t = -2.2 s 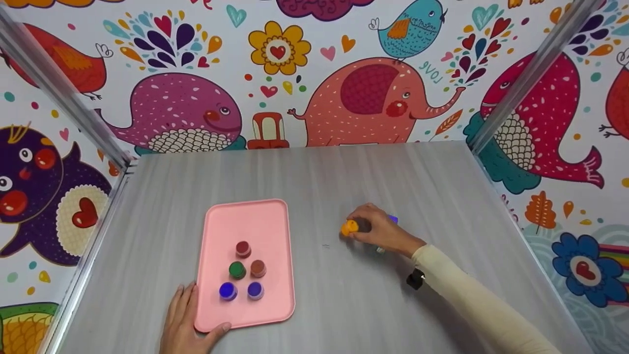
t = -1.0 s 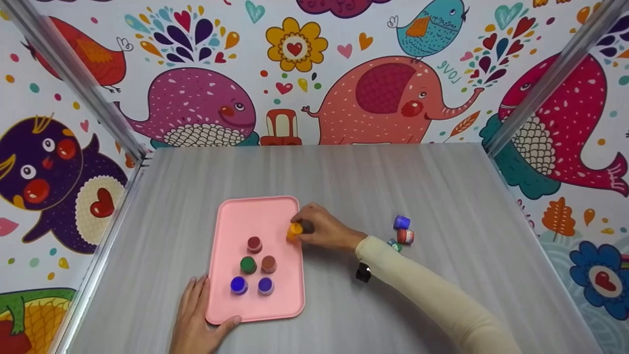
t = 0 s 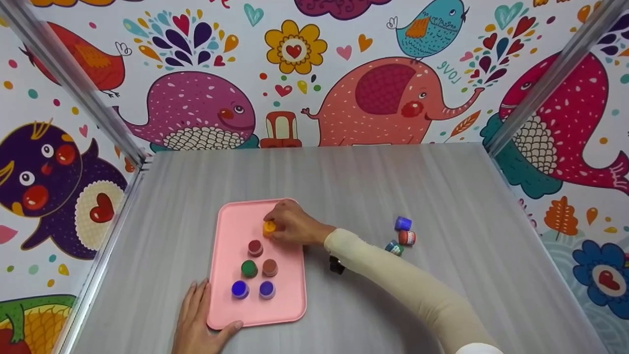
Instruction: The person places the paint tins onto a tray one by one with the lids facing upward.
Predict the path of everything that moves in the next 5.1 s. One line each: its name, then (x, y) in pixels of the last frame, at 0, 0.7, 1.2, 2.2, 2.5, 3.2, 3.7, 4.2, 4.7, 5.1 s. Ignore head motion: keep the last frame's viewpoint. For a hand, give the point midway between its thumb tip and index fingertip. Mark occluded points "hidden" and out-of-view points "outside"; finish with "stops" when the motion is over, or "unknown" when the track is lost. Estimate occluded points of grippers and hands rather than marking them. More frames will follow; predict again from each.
blue paint tin: (403, 224) (403, 224) (403, 224) hidden hidden (403, 224) (403, 218) (402, 215) (394, 216) (385, 218)
right hand: (265, 234) (257, 236) (290, 226) (359, 219) (380, 217) (399, 227) (398, 225) (397, 223) (391, 223) (383, 225)

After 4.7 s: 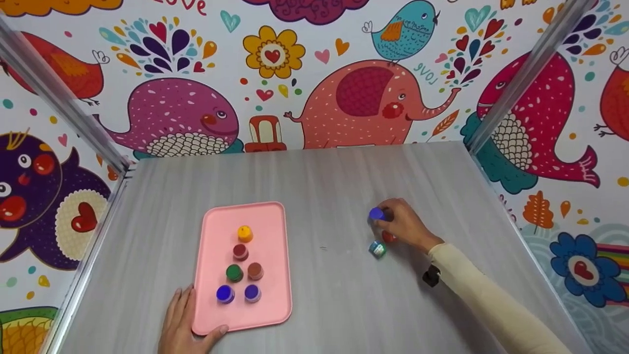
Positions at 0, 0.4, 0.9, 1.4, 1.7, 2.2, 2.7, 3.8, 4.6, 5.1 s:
blue paint tin: (376, 215) (368, 218) (357, 221) (342, 224) (330, 226) (305, 233) (287, 238) (264, 247) stops
right hand: (375, 222) (367, 225) (356, 228) (341, 232) (329, 233) (305, 240) (284, 246) (261, 254) (268, 255) (293, 249)

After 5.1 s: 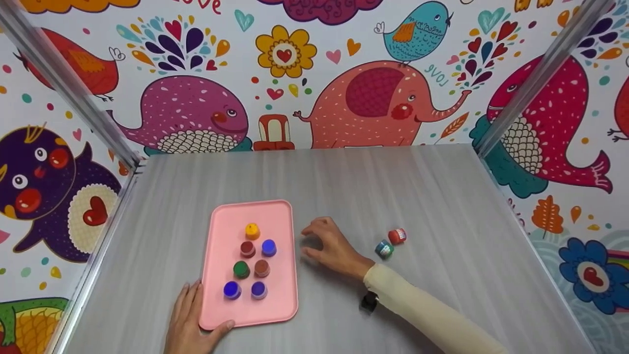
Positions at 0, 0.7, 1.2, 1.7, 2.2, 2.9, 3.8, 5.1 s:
light green paint tin: (384, 250) hidden hidden (384, 249) (383, 248) (378, 246) (361, 242) (321, 234)
right hand: (301, 248) (343, 245) (375, 245) (383, 252) (382, 253) (378, 251) (359, 249) (319, 241)

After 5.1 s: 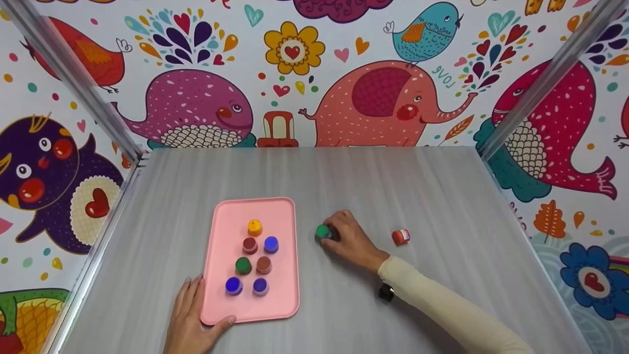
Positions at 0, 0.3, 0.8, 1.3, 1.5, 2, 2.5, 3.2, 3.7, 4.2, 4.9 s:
light green paint tin: (323, 232) (312, 225) (296, 229) (284, 225) (280, 226) stops
right hand: (321, 239) (311, 233) (291, 237) (282, 232) (278, 233) (274, 233) (286, 230) (324, 234) (348, 237) (376, 236) (393, 243)

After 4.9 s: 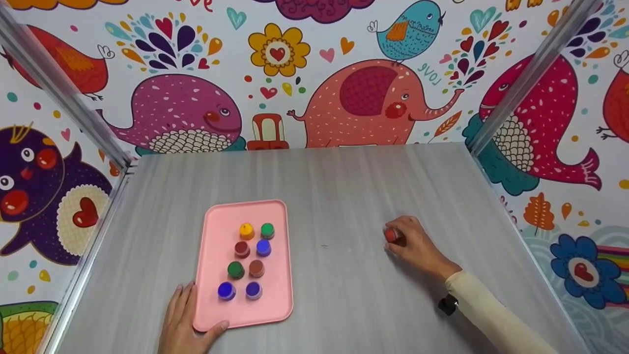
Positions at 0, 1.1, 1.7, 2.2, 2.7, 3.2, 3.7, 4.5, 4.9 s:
orange-red paint tin: (392, 234) (390, 233) (378, 229) (366, 226) (355, 224) (340, 222) (325, 219) (296, 217) (285, 215)
right hand: (385, 241) (386, 240) (375, 236) (363, 234) (351, 232) (337, 230) (322, 227) (294, 224) (280, 223)

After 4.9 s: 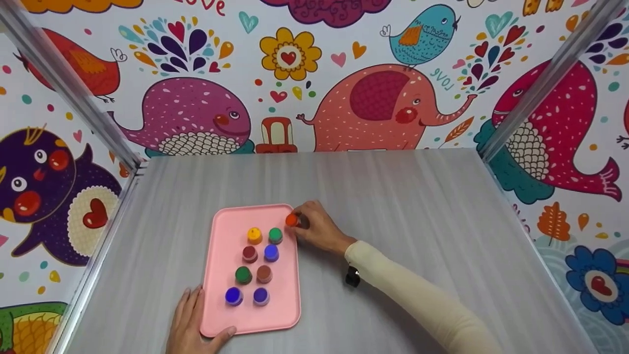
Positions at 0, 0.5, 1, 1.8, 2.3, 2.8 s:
orange-red paint tin: (293, 220) (282, 218) (274, 218) stops
left hand: (220, 312) (221, 313) (219, 312) (219, 313) (218, 310) (217, 298)
right hand: (288, 228) (278, 225) (272, 223) (286, 225) (318, 227) (345, 231)

